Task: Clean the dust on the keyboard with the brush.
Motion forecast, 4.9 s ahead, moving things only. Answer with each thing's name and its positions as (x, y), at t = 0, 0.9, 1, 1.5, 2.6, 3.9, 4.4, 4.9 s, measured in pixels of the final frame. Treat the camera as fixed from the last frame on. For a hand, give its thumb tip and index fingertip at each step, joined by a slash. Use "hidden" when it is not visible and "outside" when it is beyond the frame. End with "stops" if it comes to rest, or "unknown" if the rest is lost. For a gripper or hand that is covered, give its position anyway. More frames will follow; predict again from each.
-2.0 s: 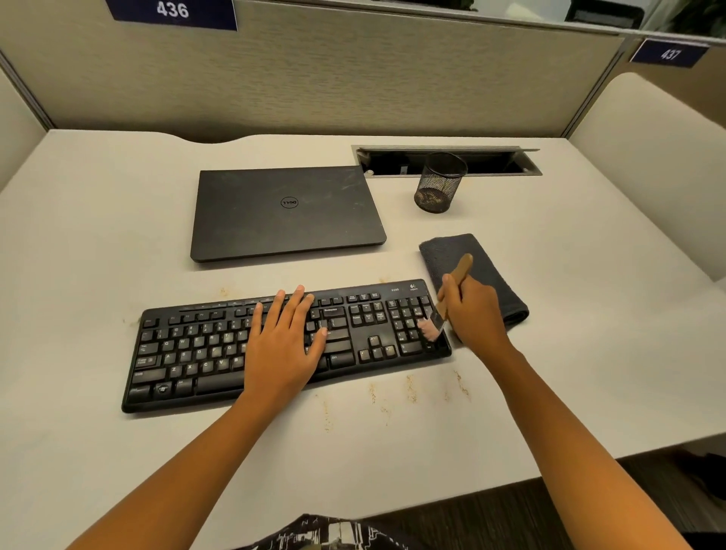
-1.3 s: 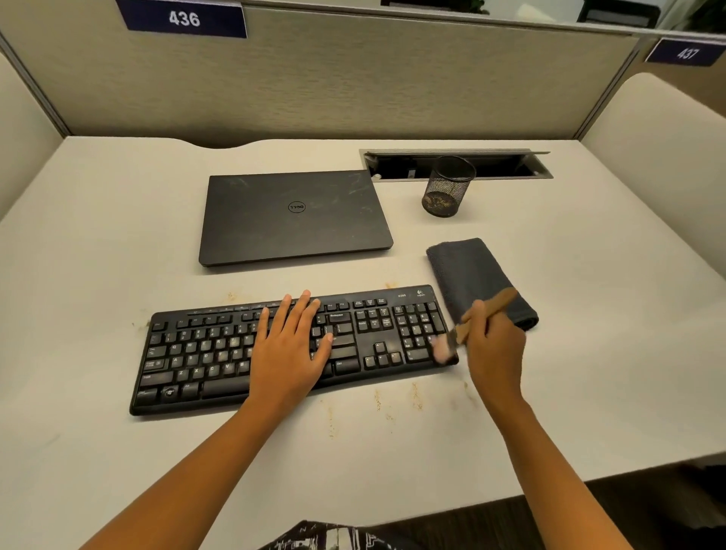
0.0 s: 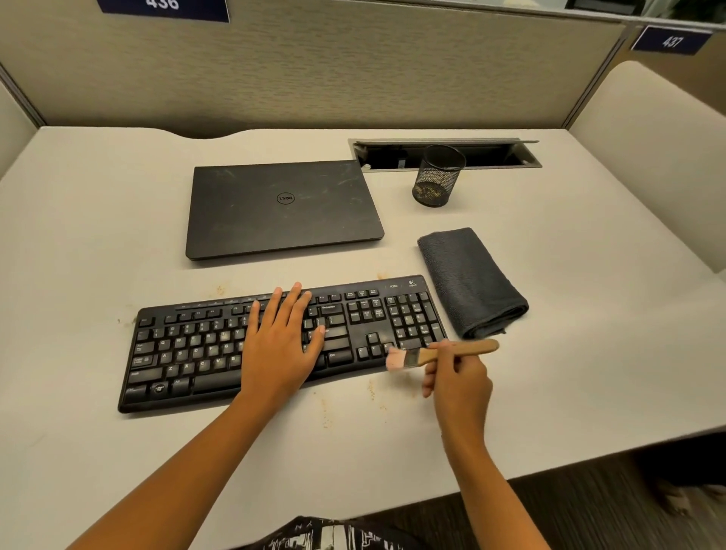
wooden-handled brush with pink bristles: (440, 353) (452, 351) (488, 353) (440, 332) (389, 354) (395, 361) (389, 344) (385, 293)
right hand: (450, 343)/(431, 350) (470, 341)/(450, 350) (495, 343)/(475, 351) (432, 332)/(426, 333) (392, 364)/(385, 341) (391, 361)/(389, 359) (388, 343)/(382, 332) (385, 284)/(385, 280)

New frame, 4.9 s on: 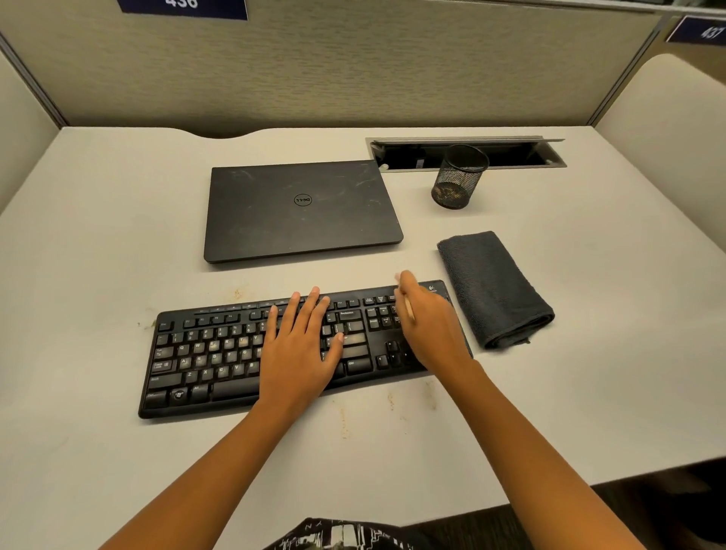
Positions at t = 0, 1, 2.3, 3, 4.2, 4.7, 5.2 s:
wooden-handled brush with pink bristles: (406, 301) (459, 276) (429, 299) (451, 300) (440, 284) (444, 277) (423, 260)
right hand: (406, 291)/(406, 287) (462, 261)/(459, 278) (426, 291)/(427, 304) (449, 290)/(443, 306) (442, 273)/(440, 286) (444, 268)/(441, 281) (419, 255)/(418, 267)

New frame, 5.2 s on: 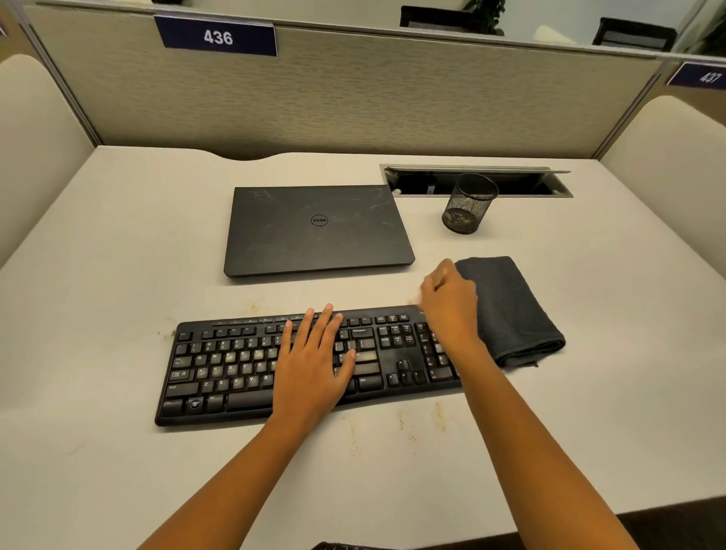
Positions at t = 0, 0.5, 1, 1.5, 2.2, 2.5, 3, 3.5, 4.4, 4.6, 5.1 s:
wooden-handled brush with pink bristles: (436, 281) (408, 299) (412, 297) (393, 302) (359, 328) (365, 325) (371, 315) (481, 286) (478, 356) (465, 314) (472, 328)
right hand: (431, 277)/(430, 288) (410, 293)/(399, 308) (413, 288)/(404, 309) (393, 299)/(389, 306) (353, 323)/(357, 329) (354, 321)/(358, 331) (375, 308)/(374, 315) (485, 285)/(476, 297) (468, 321)/(473, 353) (460, 293)/(460, 320) (467, 301)/(467, 336)

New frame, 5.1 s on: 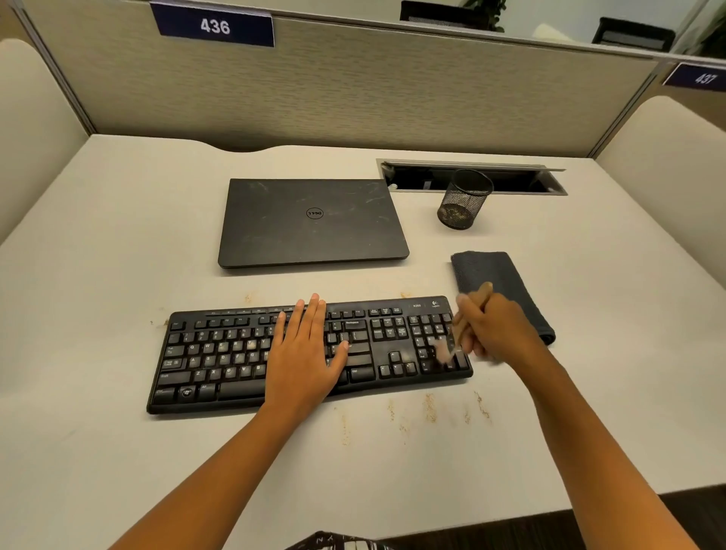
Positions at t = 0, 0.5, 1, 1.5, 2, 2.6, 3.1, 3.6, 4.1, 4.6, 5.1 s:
wooden-handled brush with pink bristles: (464, 321) (470, 328) (457, 301) (441, 304) (429, 342) (426, 352) (413, 368) (381, 373) (224, 381) (193, 347) (200, 316)
left hand: (343, 340)/(320, 300) (345, 340)/(321, 300) (345, 340)/(321, 300) (345, 340)/(322, 300) (345, 340)/(321, 301) (344, 340)/(320, 300) (327, 331)/(303, 292) (152, 354)/(125, 333) (135, 368)/(110, 343) stops
right hand: (459, 294)/(458, 329) (471, 305)/(470, 336) (460, 287)/(449, 306) (440, 297)/(430, 313) (427, 338)/(409, 347) (429, 327)/(418, 361) (408, 351)/(398, 380) (388, 351)/(371, 378) (224, 353)/(221, 384) (182, 340)/(182, 361) (191, 310)/(189, 331)

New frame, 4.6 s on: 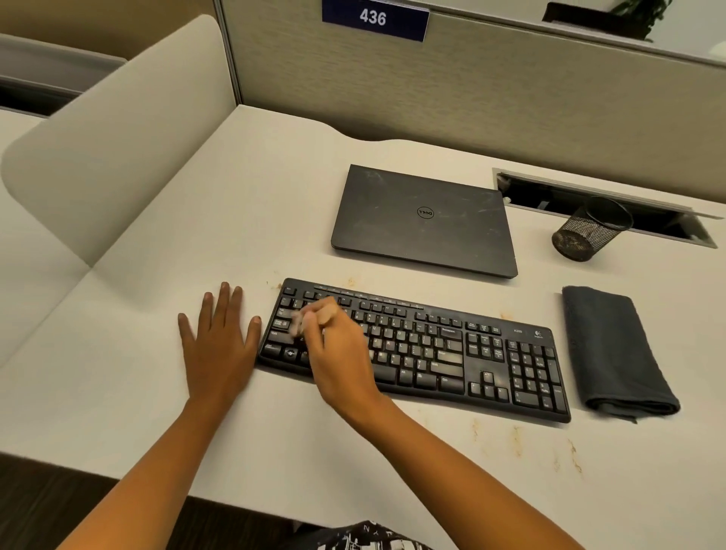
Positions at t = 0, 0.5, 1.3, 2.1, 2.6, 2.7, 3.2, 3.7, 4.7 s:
wooden-handled brush with pink bristles: (313, 318) (322, 290) (505, 317) (505, 310) (525, 329) (535, 339) (541, 391) (554, 421) (608, 426)
right hand: (308, 309)/(299, 327) (317, 283)/(308, 301) (514, 310)/(498, 314) (516, 307)/(503, 309) (536, 323)/(521, 323) (555, 332)/(538, 335) (549, 383)/(534, 385) (573, 418)/(559, 421) (615, 407)/(606, 441)

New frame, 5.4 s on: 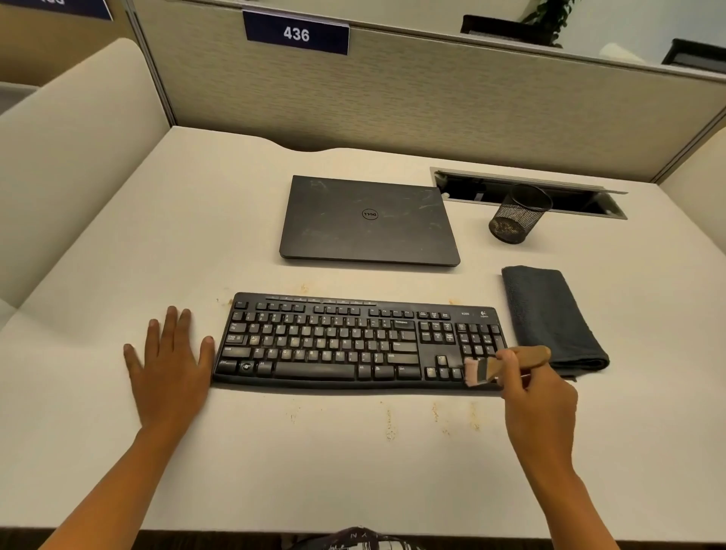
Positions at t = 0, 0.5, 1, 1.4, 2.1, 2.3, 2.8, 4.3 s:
wooden-handled brush with pink bristles: (505, 364) (346, 362) (291, 349) (301, 340) (278, 353) (323, 329) (273, 345) (264, 302)
right hand: (507, 353)/(499, 385) (331, 350)/(328, 376) (293, 341)/(284, 355) (305, 329)/(291, 352) (280, 330)/(280, 363) (327, 322)/(322, 343) (269, 336)/(268, 344) (269, 280)/(267, 295)

